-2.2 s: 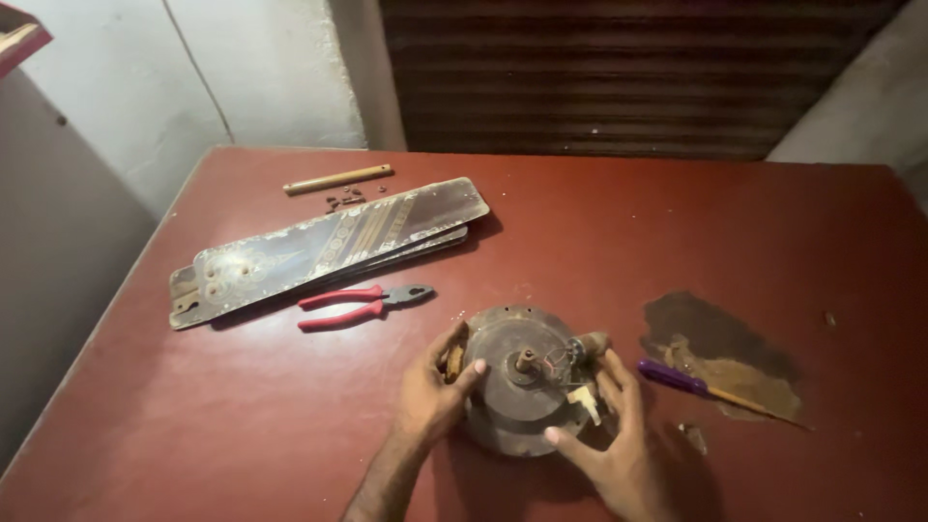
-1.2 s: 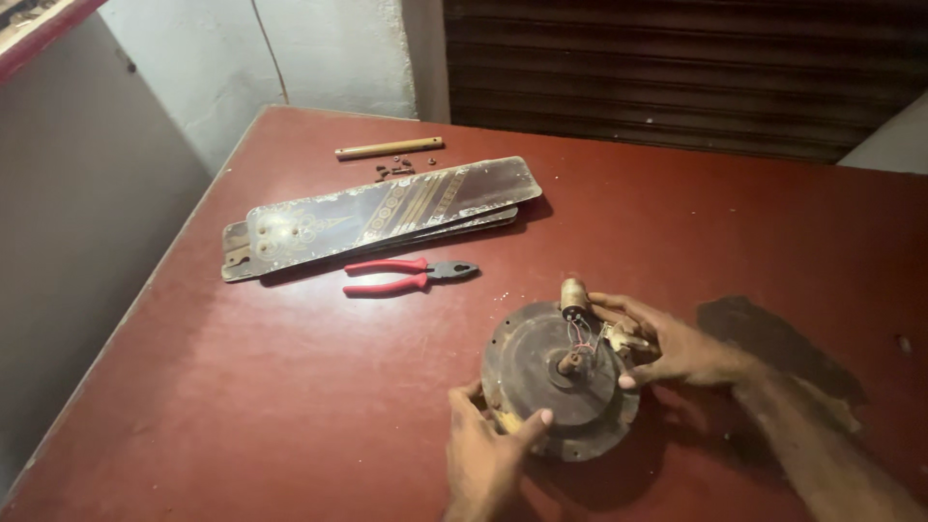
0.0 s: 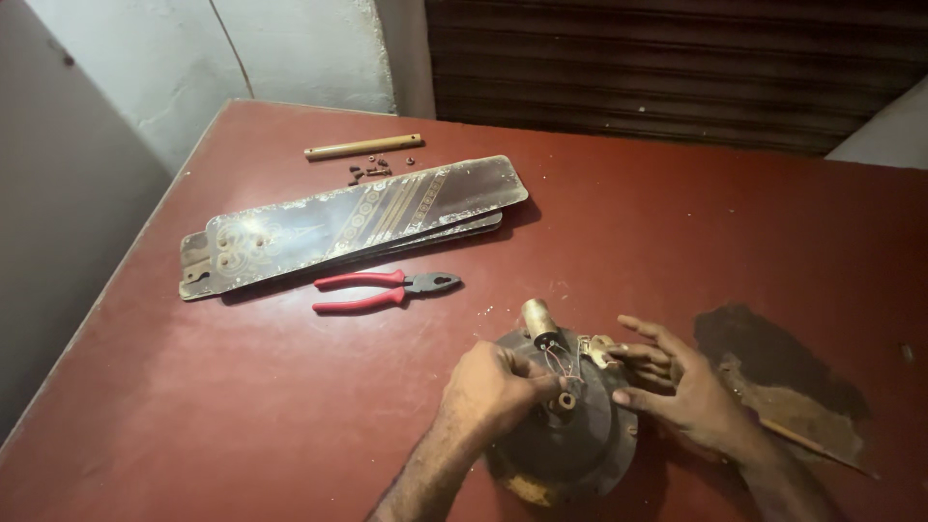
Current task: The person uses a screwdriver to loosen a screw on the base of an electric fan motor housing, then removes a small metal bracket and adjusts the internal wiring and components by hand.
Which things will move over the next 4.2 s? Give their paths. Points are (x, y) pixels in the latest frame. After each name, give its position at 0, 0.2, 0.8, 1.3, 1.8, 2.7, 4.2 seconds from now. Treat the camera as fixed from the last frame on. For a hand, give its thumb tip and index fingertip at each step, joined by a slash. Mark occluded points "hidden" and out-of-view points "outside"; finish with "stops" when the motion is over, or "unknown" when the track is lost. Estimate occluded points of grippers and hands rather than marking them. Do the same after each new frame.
left hand: (559, 383)/(548, 395) (556, 384)/(548, 395) (550, 391)/(544, 388) (548, 371)/(540, 386) (544, 375)/(547, 363) (532, 373)/(536, 364) (553, 378)/(550, 367)
right hand: (617, 396)/(620, 320) (617, 396)/(623, 320) (618, 393)/(626, 327) (566, 375)/(565, 372) (558, 382)/(557, 377) (559, 380)/(556, 372) (568, 374)/(563, 367)

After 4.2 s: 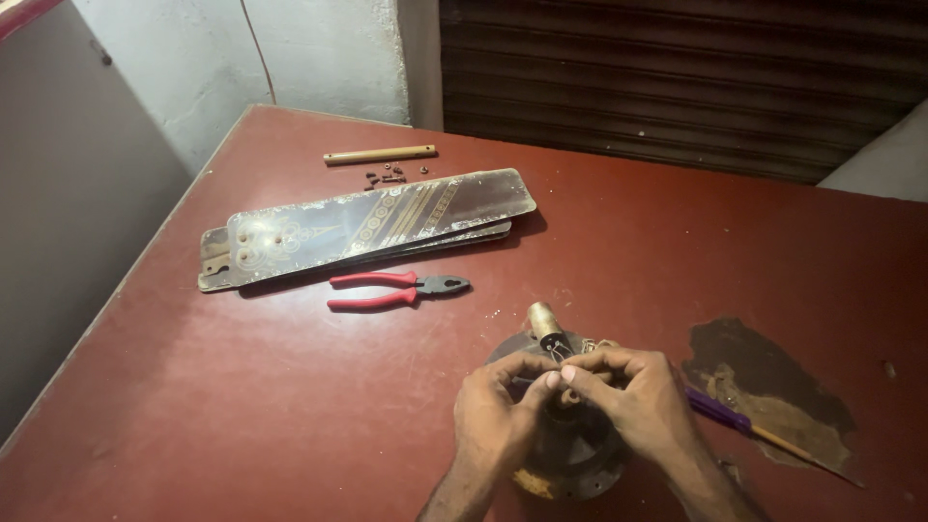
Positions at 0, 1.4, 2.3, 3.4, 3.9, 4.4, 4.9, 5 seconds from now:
cream connector bracket with ring clamp: (599, 345) (599, 345) (599, 345) (599, 345) (599, 345) (599, 345) (607, 363) (605, 358)
right hand: (570, 375)/(566, 368) (583, 366)/(575, 342) (568, 358)/(568, 364) (571, 373)/(574, 363) (574, 357)/(578, 360) (572, 375)/(572, 360) (604, 395)/(603, 331) (602, 384)/(601, 335)

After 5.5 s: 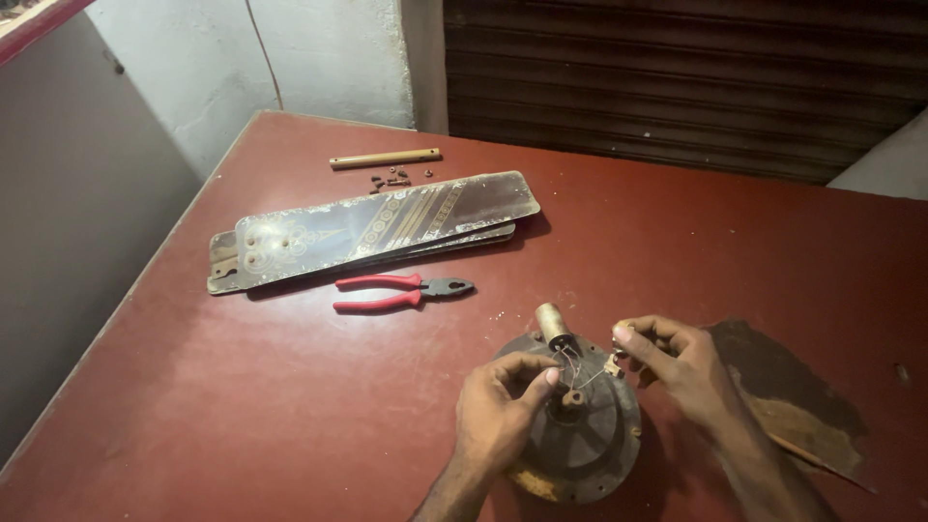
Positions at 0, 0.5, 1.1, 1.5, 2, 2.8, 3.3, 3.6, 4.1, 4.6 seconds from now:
cream connector bracket with ring clamp: (618, 355) (614, 341) (614, 340) (597, 348) (584, 353) (574, 366) stops
right hand: (623, 336)/(617, 340) (631, 313)/(607, 312) (629, 314)/(605, 321) (610, 328)/(589, 325) (597, 337)/(568, 326) (581, 349)/(571, 339) (580, 350)/(571, 340) (577, 350)/(570, 340) (570, 352)/(569, 349) (597, 361)/(580, 327)

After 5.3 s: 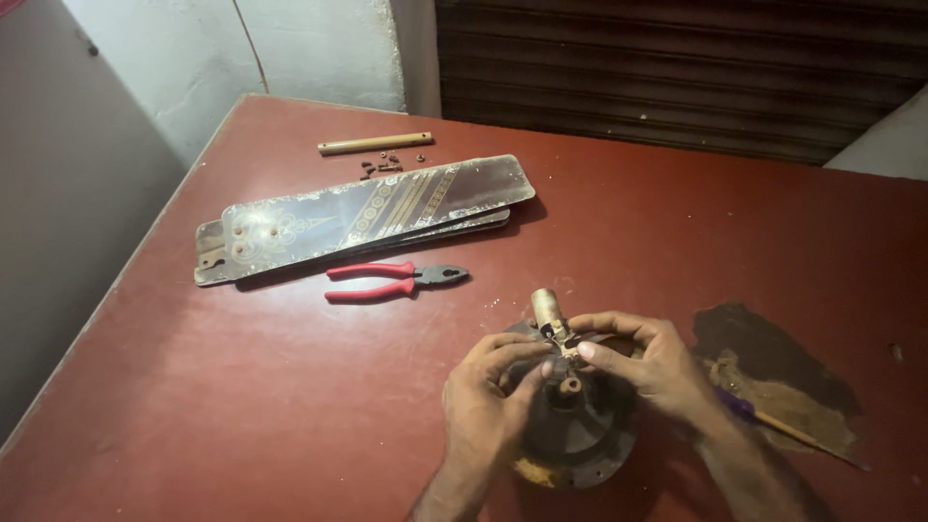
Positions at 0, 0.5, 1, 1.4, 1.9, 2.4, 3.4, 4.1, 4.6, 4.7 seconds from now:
left hand: (548, 367)/(545, 343) (554, 369)/(538, 321) (557, 367)/(539, 337) (542, 360)/(540, 338) (547, 369)/(540, 334) (554, 373)/(544, 346) (548, 349)/(544, 344) (549, 372)/(555, 349) stops
right hand: (587, 351)/(573, 327) (582, 335)/(559, 319) (583, 355)/(557, 316) (578, 375)/(570, 345) (577, 374)/(574, 347) (577, 373)/(584, 342) (585, 375)/(595, 352) (590, 379)/(611, 369) (592, 373)/(617, 366) (594, 376)/(620, 369)

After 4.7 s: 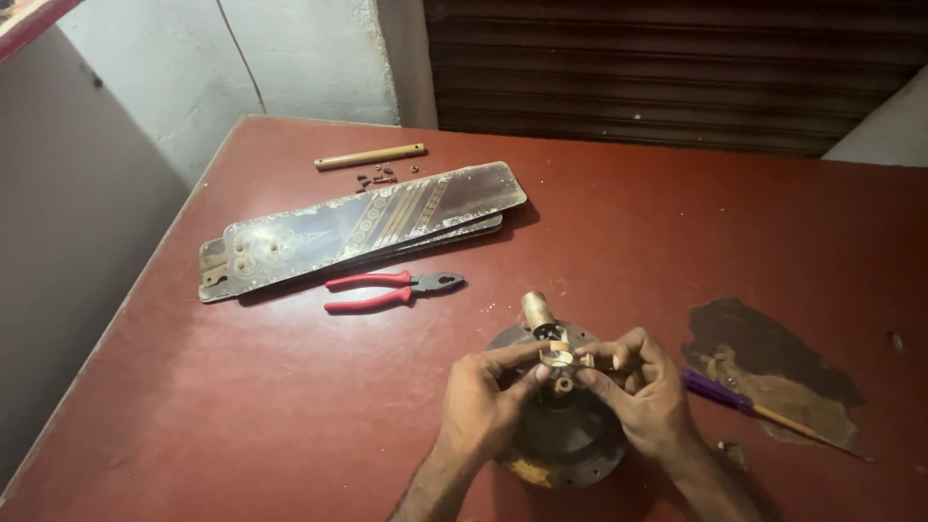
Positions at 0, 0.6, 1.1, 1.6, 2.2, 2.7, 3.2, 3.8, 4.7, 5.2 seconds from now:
cream connector bracket with ring clamp: (564, 355) (573, 357) (576, 355) (577, 364) (574, 384) (572, 408) stops
beige cylindrical capacitor: (538, 315) (538, 315) (548, 313) (555, 312) (555, 312) (564, 318) stops
left hand: (548, 370)/(550, 345) (555, 375)/(550, 360) (565, 374)/(563, 358) (554, 379)/(563, 368) (568, 416)/(555, 380) (562, 432)/(552, 407) (554, 442)/(550, 415) (558, 443)/(548, 414) (572, 453)/(557, 416) (551, 445)/(549, 411)
right hand: (590, 374)/(615, 366) (593, 374)/(622, 367) (595, 374)/(626, 368) (594, 389)/(592, 368) (593, 401)/(596, 387) (599, 409)/(594, 400) (593, 405)/(589, 390) (590, 402)/(584, 386) (595, 408)/(588, 393) (600, 409)/(594, 386)

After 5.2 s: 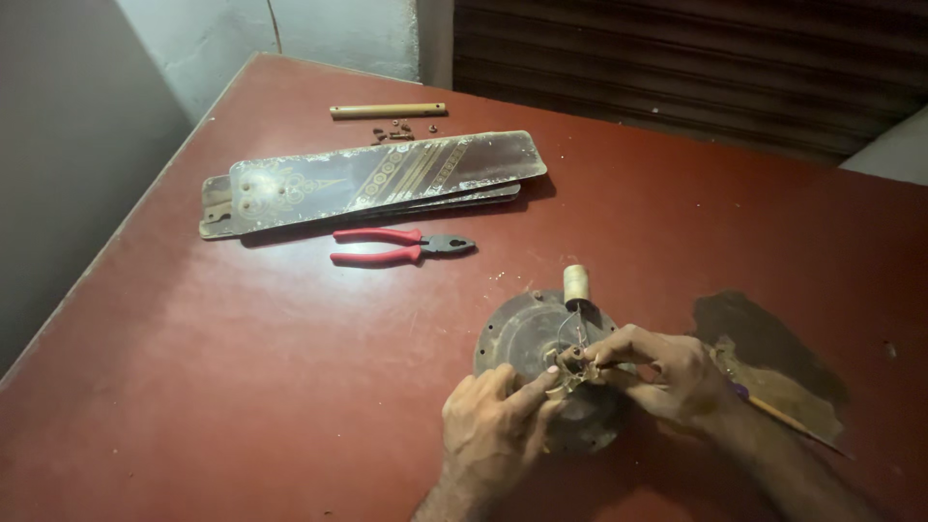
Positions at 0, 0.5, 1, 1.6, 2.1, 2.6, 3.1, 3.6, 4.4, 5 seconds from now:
cream connector bracket with ring clamp: (573, 377) (559, 371) (551, 358) (556, 362) (555, 357) stops
left hand: (553, 405)/(555, 372) (525, 383)/(542, 359) (530, 358)/(537, 342) (544, 375)/(543, 333) (555, 366)/(546, 345) (555, 360)/(547, 331) (553, 360)/(548, 331) (547, 354)/(546, 331) (550, 357)/(533, 338) (549, 368)/(545, 311)
right hand: (602, 378)/(599, 355) (590, 386)/(597, 357) (575, 382)/(583, 358) (583, 392)/(588, 360) (562, 390)/(606, 354) (573, 382)/(601, 355) (582, 382)/(606, 345) (580, 371)/(591, 354) stops

